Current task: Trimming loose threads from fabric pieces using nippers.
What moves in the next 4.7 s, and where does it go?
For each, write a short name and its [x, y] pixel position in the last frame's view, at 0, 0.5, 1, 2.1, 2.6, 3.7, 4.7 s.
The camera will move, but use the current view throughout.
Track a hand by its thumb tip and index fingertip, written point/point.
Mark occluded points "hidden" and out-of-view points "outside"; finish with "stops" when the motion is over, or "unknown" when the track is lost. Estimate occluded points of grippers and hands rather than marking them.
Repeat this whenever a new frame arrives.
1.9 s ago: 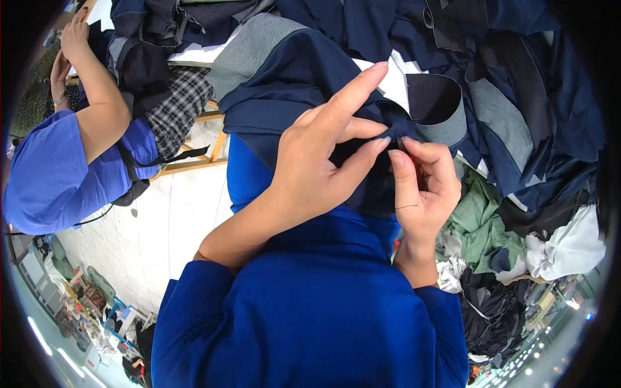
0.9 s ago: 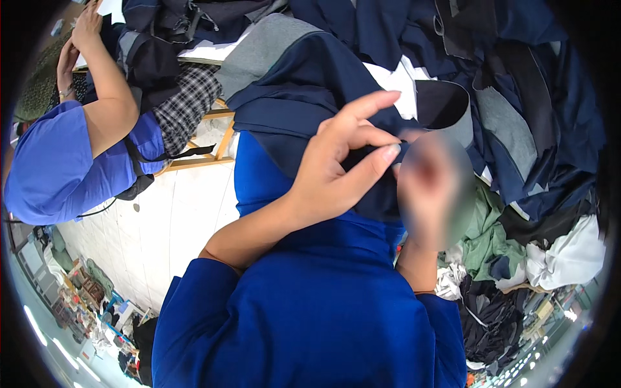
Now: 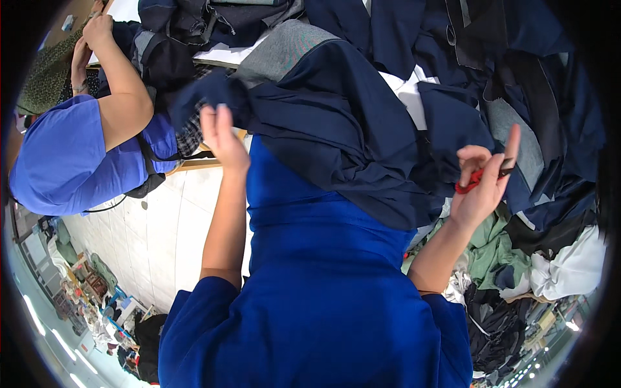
navy garment with gray waistband: [335, 116] [358, 114] [364, 109] [354, 99] [353, 101] [349, 104] [348, 105]
red thread nippers: [480, 178] [439, 177] [441, 160] [401, 168] [401, 170] [397, 165] [400, 169]
left hand: [225, 111]/[226, 106] [328, 108]/[329, 106] [346, 107]/[343, 98] [360, 145]/[372, 141] [366, 147]/[376, 140] [369, 153]/[382, 134] [358, 155]/[383, 125]
right hand: [504, 155]/[510, 127] [452, 150]/[439, 133] [426, 145]/[427, 124] [391, 174]/[394, 154] [392, 176]/[395, 156] [383, 167]/[390, 146] [392, 171]/[393, 149]

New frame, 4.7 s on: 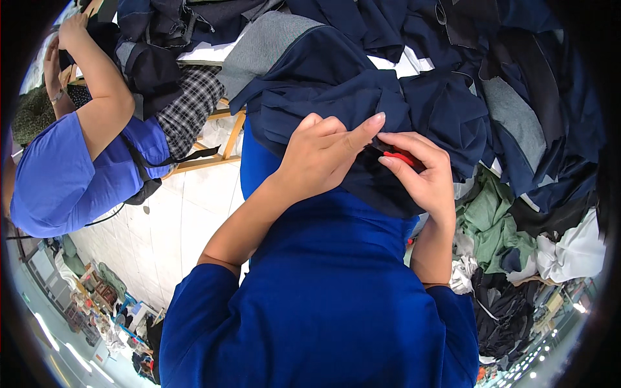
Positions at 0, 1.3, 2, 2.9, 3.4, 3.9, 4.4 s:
navy garment with gray waistband: [335, 94] [337, 96] [337, 93] [325, 91] [328, 91] [325, 90] [321, 92]
red thread nippers: [396, 157] [428, 150] [426, 170] [426, 167] [427, 171] [423, 176] [419, 173]
left hand: [351, 145]/[373, 113] [361, 151]/[362, 140] [365, 147]/[375, 149] [367, 134]/[387, 108] [368, 147]/[385, 98] stops
right hand: [388, 160]/[387, 137] [404, 143]/[406, 141] [402, 176]/[428, 128] [407, 175]/[429, 140] [408, 174]/[430, 145] [404, 179]/[427, 149] [400, 177]/[421, 147]

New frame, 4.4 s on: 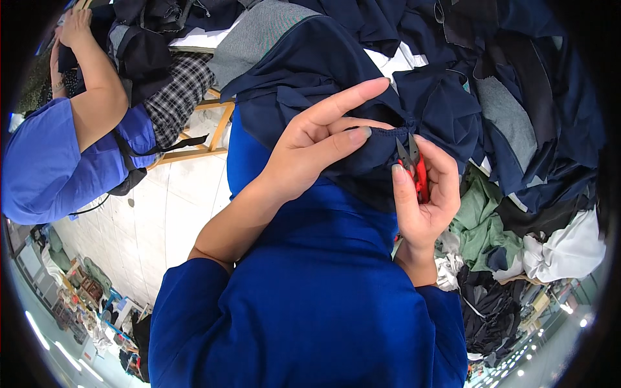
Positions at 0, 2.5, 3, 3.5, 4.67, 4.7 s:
red thread nippers: [414, 165] [410, 162] [431, 163] [431, 156] [402, 159] [402, 159]
left hand: [364, 133]/[380, 86] [372, 137]/[382, 112] [369, 141]/[380, 112] [374, 167]/[381, 151] [364, 136]/[375, 129] [363, 135]/[374, 128]
right hand: [394, 168]/[417, 139] [393, 156]/[413, 131] [408, 160]/[439, 118] [395, 150]/[399, 143] [382, 160]/[401, 127] [381, 160]/[400, 126]

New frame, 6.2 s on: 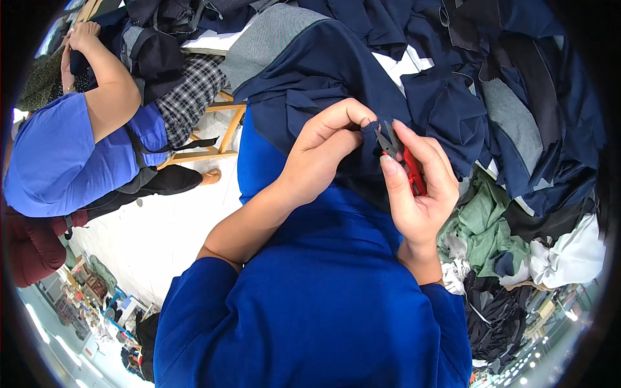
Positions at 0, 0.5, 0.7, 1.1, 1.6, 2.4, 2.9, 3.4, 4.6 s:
red thread nippers: [401, 157] [397, 157] [397, 157] [396, 160] [401, 156] [398, 165] [383, 154] [381, 152] [392, 155]
left hand: [359, 136]/[373, 136] [357, 135]/[366, 133] [357, 136]/[366, 132] [352, 136]/[362, 141] [359, 146]/[372, 153] [355, 138]/[363, 145] [360, 138]/[371, 147] [357, 132]/[358, 143] [356, 133]/[364, 136]
right hand: [386, 157]/[400, 124] [380, 160]/[394, 127] [378, 160]/[393, 127] [380, 164]/[391, 130] [390, 157]/[395, 127] [383, 167]/[395, 137] [378, 162]/[383, 140] [392, 148]/[373, 133] [376, 159]/[387, 129]

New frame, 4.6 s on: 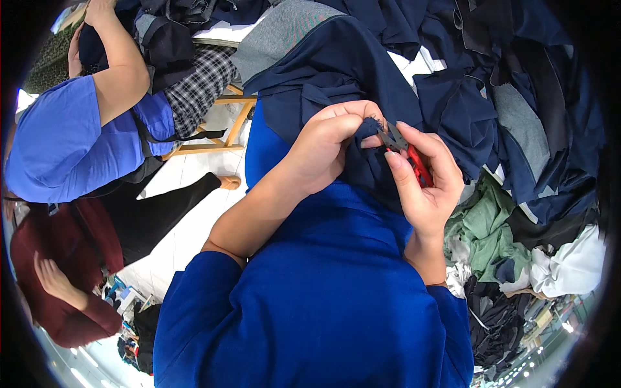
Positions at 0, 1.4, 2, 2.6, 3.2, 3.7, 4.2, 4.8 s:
navy garment with gray waistband: [338, 78] [339, 81] [343, 81] [350, 73] [354, 73] stops
red thread nippers: [406, 151] [407, 156] [409, 155] [411, 154] [410, 146] [424, 145] [435, 146] [427, 158]
left hand: [369, 127]/[378, 131] [370, 130]/[379, 134] [371, 127]/[384, 134] [368, 124]/[383, 133] [378, 124]/[393, 132] [393, 120]/[406, 128] [398, 137]/[409, 148] [390, 122]/[403, 130]
right hand: [389, 154]/[402, 125] [391, 158]/[404, 129] [389, 158]/[403, 129] [394, 156]/[405, 128] [396, 153]/[407, 124] [407, 152]/[427, 122] [427, 147]/[436, 130] [409, 158]/[429, 131]

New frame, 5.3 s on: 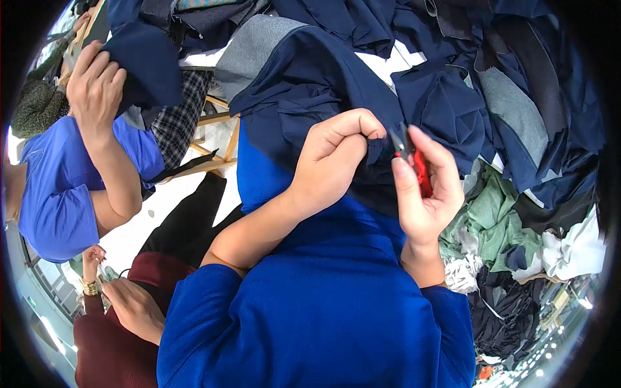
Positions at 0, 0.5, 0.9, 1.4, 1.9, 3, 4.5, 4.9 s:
navy garment with gray waistband: [318, 89] [317, 91] [315, 91] [312, 91] [310, 94] [312, 90] [318, 108] [318, 106]
red thread nippers: [411, 159] [407, 172] [407, 173] [411, 173] [404, 176] [403, 161] [477, 172] [464, 166]
left hand: [363, 138]/[381, 145] [361, 136]/[378, 142] [360, 137]/[378, 142] [363, 138]/[379, 150] [362, 141]/[378, 154] [369, 129]/[376, 142] [391, 160]/[397, 172] [389, 152]/[393, 163]
right hand: [392, 161]/[412, 131] [390, 175]/[405, 146] [390, 174]/[406, 144] [392, 176]/[410, 146] [387, 179]/[402, 149] [386, 163]/[403, 134] [448, 145]/[445, 138] [436, 141]/[441, 135]

